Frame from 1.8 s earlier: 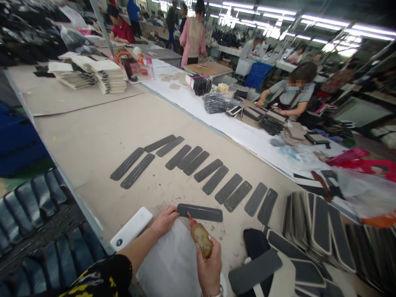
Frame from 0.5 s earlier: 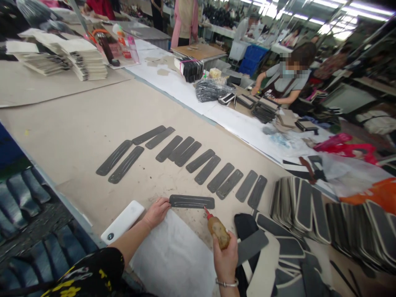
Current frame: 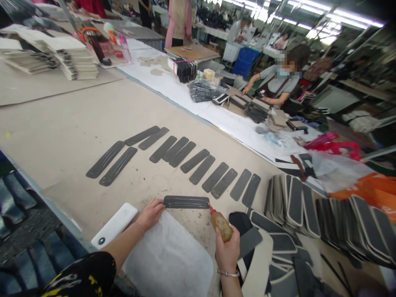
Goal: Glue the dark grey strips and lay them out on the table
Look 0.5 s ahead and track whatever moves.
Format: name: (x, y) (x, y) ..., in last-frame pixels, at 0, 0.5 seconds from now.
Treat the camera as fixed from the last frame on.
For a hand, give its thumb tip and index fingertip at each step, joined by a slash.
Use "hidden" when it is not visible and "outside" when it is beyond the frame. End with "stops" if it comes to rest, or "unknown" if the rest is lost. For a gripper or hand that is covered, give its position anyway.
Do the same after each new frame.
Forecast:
glue squeeze bottle with red nozzle: (221, 225) (196, 224)
right hand: (219, 229)/(230, 226) (194, 230)/(205, 223)

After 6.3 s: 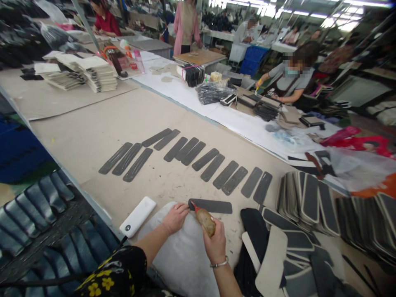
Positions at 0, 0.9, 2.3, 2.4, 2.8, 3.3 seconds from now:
glue squeeze bottle with red nozzle: (205, 221) (244, 229) (211, 230) (218, 231) (246, 236) (247, 236)
right hand: (206, 227)/(212, 219) (241, 233)/(252, 231) (211, 236)/(219, 228) (219, 237)/(227, 230) (244, 240)/(255, 237) (245, 239)/(255, 238)

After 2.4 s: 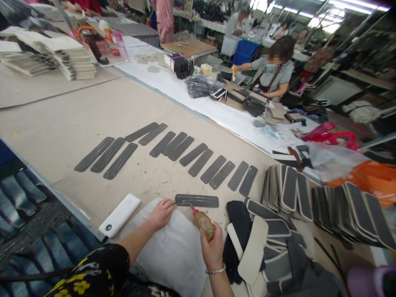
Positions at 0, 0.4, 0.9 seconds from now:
glue squeeze bottle with red nozzle: (204, 224) (230, 227) (231, 227)
right hand: (204, 230)/(212, 223) (228, 232)/(238, 228) (228, 230)/(239, 228)

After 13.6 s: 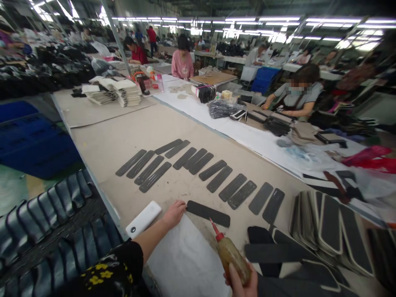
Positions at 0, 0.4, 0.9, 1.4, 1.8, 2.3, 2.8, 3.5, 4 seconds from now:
glue squeeze bottle with red nozzle: (233, 258) (207, 226) (202, 222) (227, 236) (236, 242) (210, 230) (214, 236) (241, 253) (242, 252)
right hand: (232, 263)/(243, 259) (205, 232)/(215, 227) (200, 227)/(207, 221) (225, 240)/(234, 238) (232, 246)/(245, 246) (209, 236)/(217, 231) (213, 242)/(222, 238) (238, 256)/(251, 256) (240, 255)/(252, 255)

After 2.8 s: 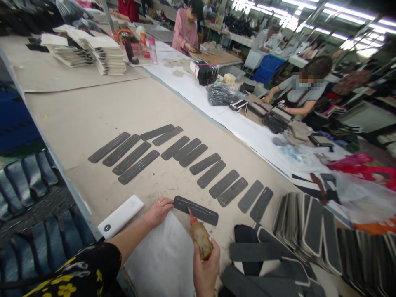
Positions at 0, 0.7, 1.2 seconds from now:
glue squeeze bottle with red nozzle: (201, 238) (228, 256) (229, 254)
right hand: (200, 245)/(210, 240) (225, 260)/(237, 258) (227, 258)/(239, 257)

